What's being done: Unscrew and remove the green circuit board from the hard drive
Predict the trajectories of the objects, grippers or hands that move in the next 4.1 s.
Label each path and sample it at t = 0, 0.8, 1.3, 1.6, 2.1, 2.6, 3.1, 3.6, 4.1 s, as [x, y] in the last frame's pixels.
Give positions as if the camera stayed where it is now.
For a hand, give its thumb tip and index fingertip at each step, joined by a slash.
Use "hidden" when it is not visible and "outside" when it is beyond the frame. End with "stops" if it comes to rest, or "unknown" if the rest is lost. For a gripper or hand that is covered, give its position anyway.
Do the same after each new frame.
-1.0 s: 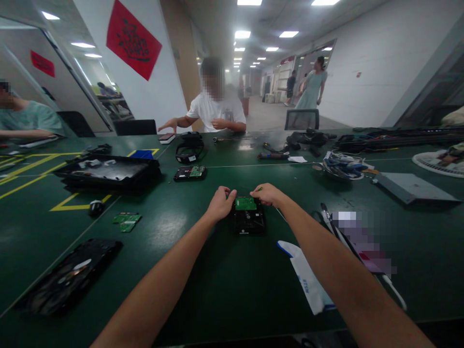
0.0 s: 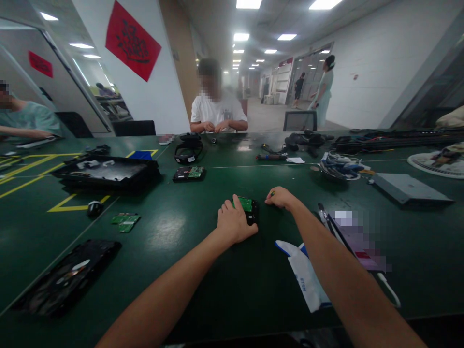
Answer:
black hard drive with green circuit board: [246, 211] [232, 212] [236, 206] [238, 203] [236, 202] [241, 202] [244, 203] stops
yellow and black screwdriver: hidden [291, 212] [284, 206] [281, 203] [275, 197] hidden hidden hidden hidden
left hand: [257, 223]/[236, 194] [227, 227]/[238, 196] [230, 212]/[248, 195] [235, 205]/[235, 191] [247, 219]/[229, 199] [242, 220]/[236, 197] [247, 223]/[241, 196] [249, 218]/[243, 198] [247, 222]/[247, 199]

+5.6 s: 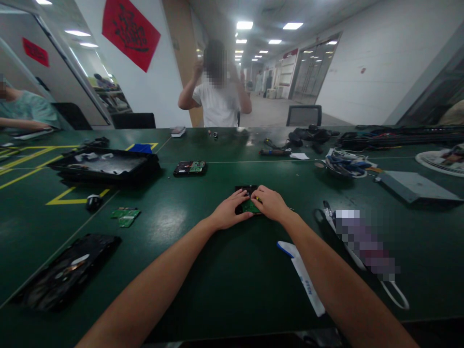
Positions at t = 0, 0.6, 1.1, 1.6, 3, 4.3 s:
yellow and black screwdriver: [259, 200] [261, 197] [281, 175] [283, 173] [279, 166] [261, 181]
right hand: [253, 199]/[254, 200] [256, 197]/[255, 197] [278, 176]/[275, 164] [282, 165]/[288, 158] [273, 170]/[289, 152] [257, 186]/[267, 166]

